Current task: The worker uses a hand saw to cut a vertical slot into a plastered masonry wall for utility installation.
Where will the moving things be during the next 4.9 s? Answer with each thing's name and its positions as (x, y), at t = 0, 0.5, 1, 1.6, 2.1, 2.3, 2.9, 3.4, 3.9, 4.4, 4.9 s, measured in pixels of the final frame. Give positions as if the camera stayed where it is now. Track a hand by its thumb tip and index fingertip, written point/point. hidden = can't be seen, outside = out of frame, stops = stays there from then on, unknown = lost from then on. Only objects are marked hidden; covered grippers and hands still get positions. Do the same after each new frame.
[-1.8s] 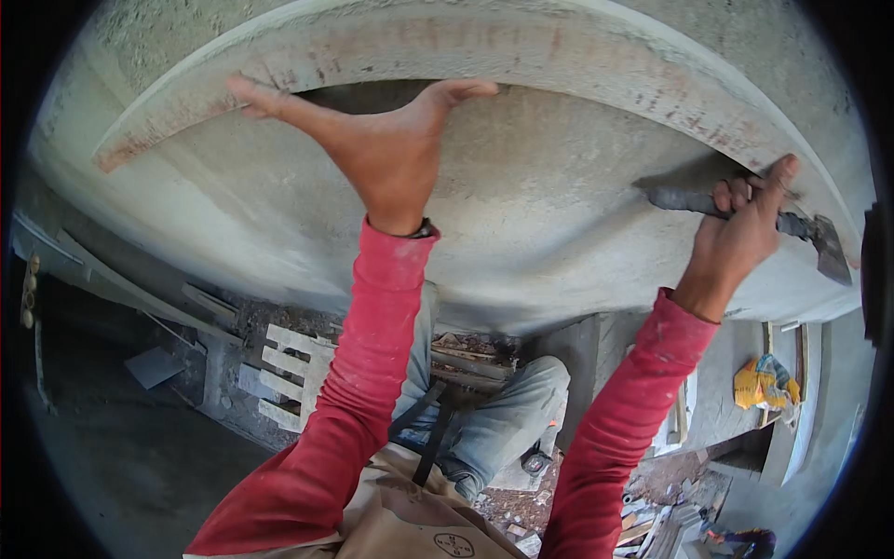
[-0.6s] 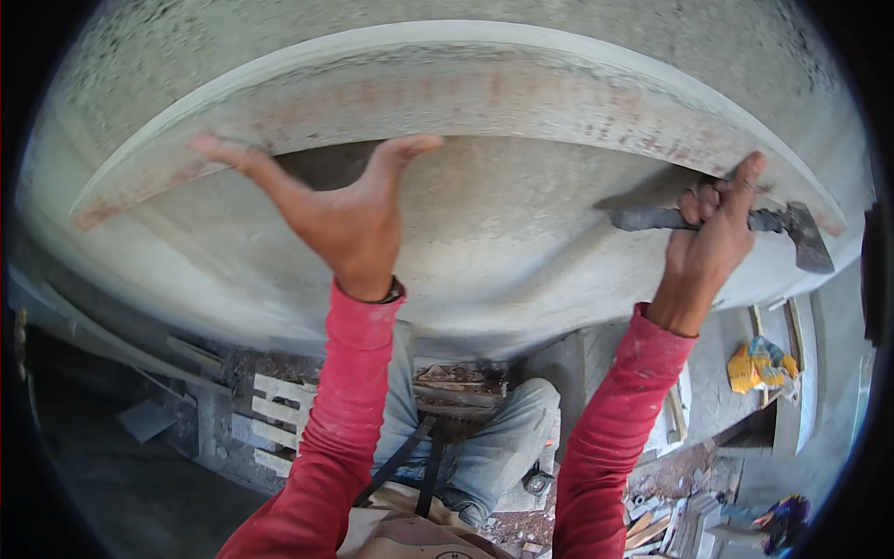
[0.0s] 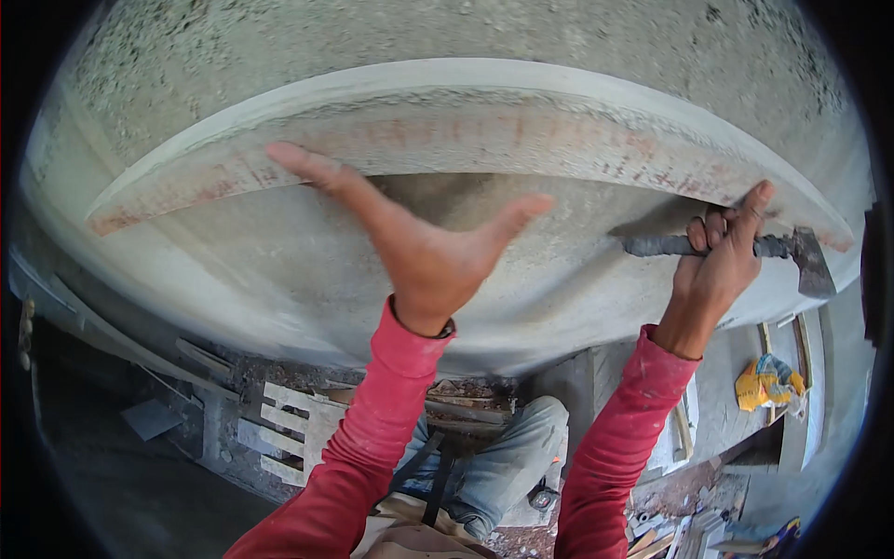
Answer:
long wooden straightedge: (461, 123) (421, 129) (413, 131) (538, 130) (427, 132) (441, 138) (382, 144) (318, 143) (445, 130) (538, 127) (527, 136)
hatchet with wrapped handle: (747, 246) (749, 249) (747, 246) (747, 248) (750, 249) (750, 247) (752, 249) (776, 93) (125, 179) (200, 188) (199, 187)
left hand: (523, 192)/(289, 156) (581, 196)/(299, 156) (582, 194)/(300, 156) (565, 194)/(319, 149) (590, 199)/(314, 150) unknown
right hand: (769, 184)/(745, 215) (767, 193)/(744, 206) (766, 192)/(743, 199) (763, 187)/(740, 216) (766, 192)/(743, 210) (767, 191)/(743, 211) (765, 200)/(744, 203) (768, 151)/(756, 41) (164, 173)/(171, 142) (177, 205)/(187, 204) (181, 195)/(185, 194)

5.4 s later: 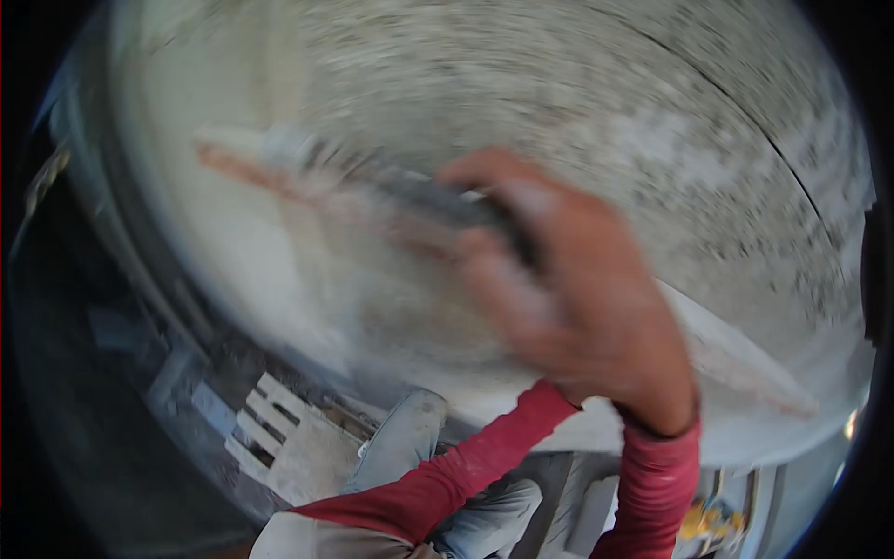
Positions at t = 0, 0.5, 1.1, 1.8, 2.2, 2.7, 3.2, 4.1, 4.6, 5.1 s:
long wooden straightedge: (670, 314) (568, 266) (604, 283) (528, 269) (585, 309) (589, 305) (562, 265) (760, 304) (761, 516) (790, 503)
hatchet with wrapped handle: (412, 189) (300, 184) (351, 197) (640, 338) (687, 369) (792, 425) (676, 387) (707, 427) (780, 483) hidden
left hand: (650, 364)/(632, 300) (655, 353)/(642, 300) (650, 354)/(641, 307) (651, 357)/(628, 289) (652, 354)/(614, 296) (653, 361)/(607, 297) (643, 348)/(600, 294) (703, 470)/(766, 364) unknown
right hand: (479, 234)/(461, 179) (385, 228)/(345, 171) (428, 254)/(386, 189) (698, 407)/(679, 331) (726, 432)/(727, 364) (777, 445)/(785, 448) (691, 383)/(741, 349) (693, 434)/(735, 416) (765, 467)/(782, 471) (802, 480)/(799, 489)

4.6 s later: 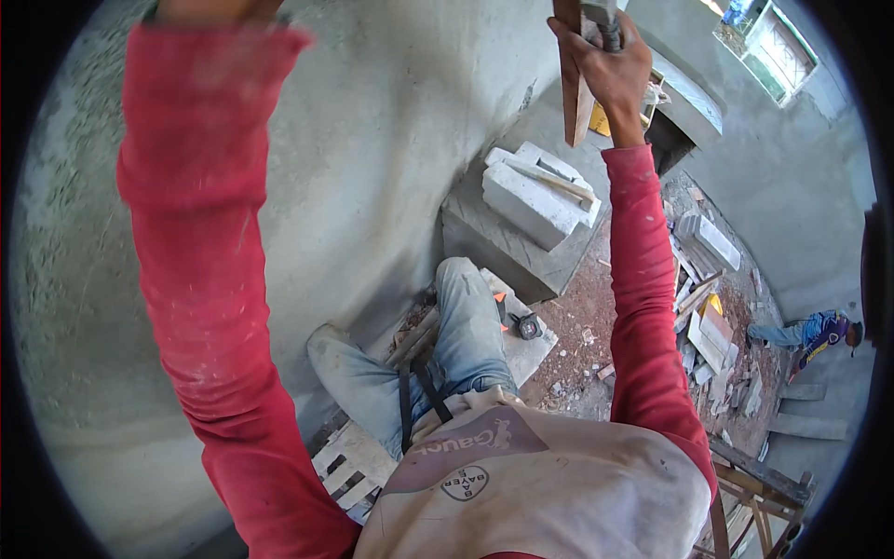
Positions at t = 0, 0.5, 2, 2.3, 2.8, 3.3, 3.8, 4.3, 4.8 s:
long wooden straightedge: (571, 63) (622, 35) hidden hidden hidden hidden hidden hidden hidden
hatchet with wrapped handle: (605, 21) (678, 14) hidden hidden (420, 284) (457, 265) (506, 326) (498, 361) hidden
black tape measure with green blade: (528, 327) (528, 327) hidden hidden hidden hidden hidden (527, 326) (372, 329)
right hand: (560, 27)/(590, 11) (640, 3)/(649, 13) unknown

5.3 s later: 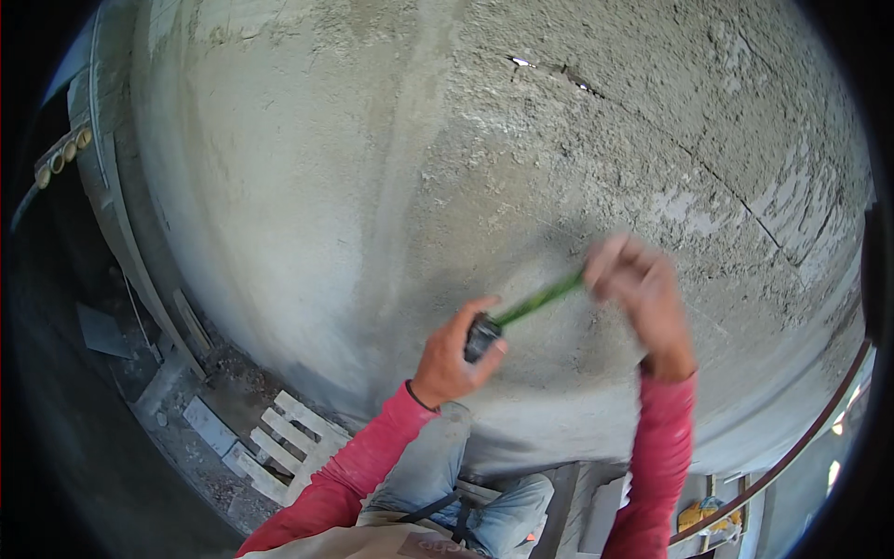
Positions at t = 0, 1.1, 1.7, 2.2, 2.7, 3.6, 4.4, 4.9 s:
black tape measure with green blade: (482, 337) (487, 285) (473, 274) (450, 276) (465, 274) (480, 434) (534, 394) (561, 371)
left hand: (501, 343)/(493, 307) (469, 266)/(463, 277) (487, 258)/(482, 270) (480, 262)/(476, 275) (485, 259)/(482, 270) (485, 425)/(489, 400) (518, 479)/(509, 446) (566, 380)/(588, 334)
right hand: (597, 261)/(602, 261) outside unknown

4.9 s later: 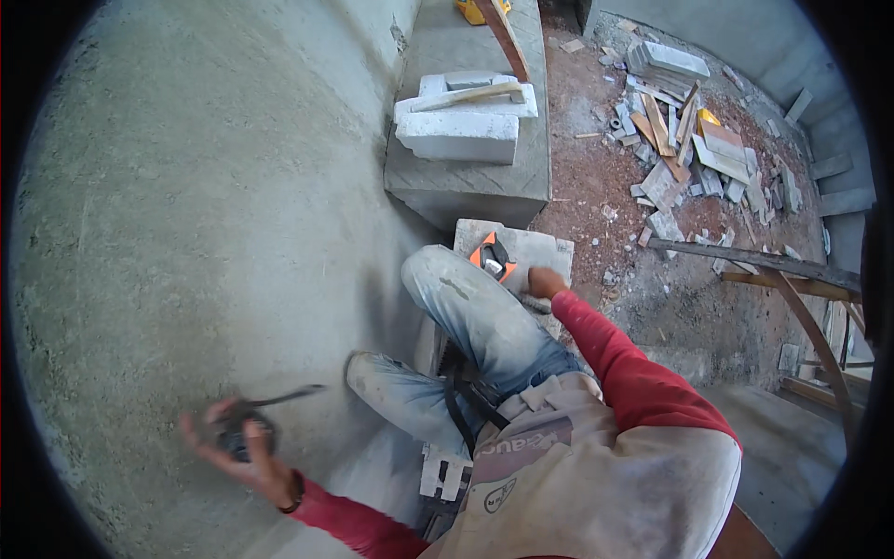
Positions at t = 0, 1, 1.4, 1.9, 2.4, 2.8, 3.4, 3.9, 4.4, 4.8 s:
hatchet with wrapped handle: (534, 299) (619, 315) (804, 398) (676, 461) (575, 496) (573, 478) hidden hidden hidden hidden
black tape measure with green blade: (240, 432) hidden hidden hidden hidden hidden hidden hidden hidden (363, 409)
left hand: (245, 423)/(189, 412) (199, 388)/(176, 356) (244, 410)/(234, 378) (297, 358)/(295, 324) (271, 330)/(276, 287) (282, 328)/(302, 289) (302, 334)/(307, 279) (348, 314)/(345, 279) (314, 419)/(310, 379) (384, 450)/(354, 394)
right hand: (526, 288)/(530, 277) (614, 342)/(625, 330) (790, 395)/(786, 398) (676, 458)/(671, 459) (611, 460)/(605, 461) (594, 470)/(593, 472) (626, 465)/(622, 457) unknown

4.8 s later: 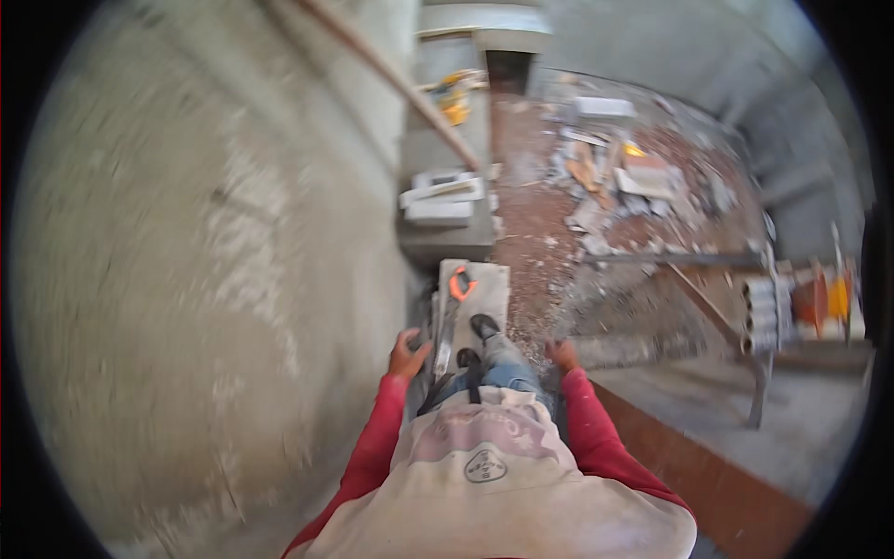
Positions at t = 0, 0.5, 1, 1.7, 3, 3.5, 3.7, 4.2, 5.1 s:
black tape measure with green blade: (415, 341) (412, 350) (512, 298) (508, 300) (484, 239) (436, 208) stops
hand saw with orange handle: (450, 319) (450, 319) (450, 319) (450, 319) (450, 319) (450, 319) (450, 319) (426, 314) (359, 191)
left hand: (428, 344)/(414, 331) (419, 353)/(395, 334) (319, 388)/(301, 385) (440, 381)/(425, 371) (481, 404)/(461, 401) (485, 395)/(458, 394) (489, 395)/(463, 393) (490, 401)/(464, 399) (340, 186)/(310, 194)
right hand: (538, 344)/(541, 353) (418, 322)/(410, 342) (504, 281)/(506, 294) (500, 290)/(512, 297) (478, 255)/(492, 236) (438, 217)/(441, 197) (456, 274)/(457, 268) (463, 303)/(463, 298) (464, 257)/(474, 251)

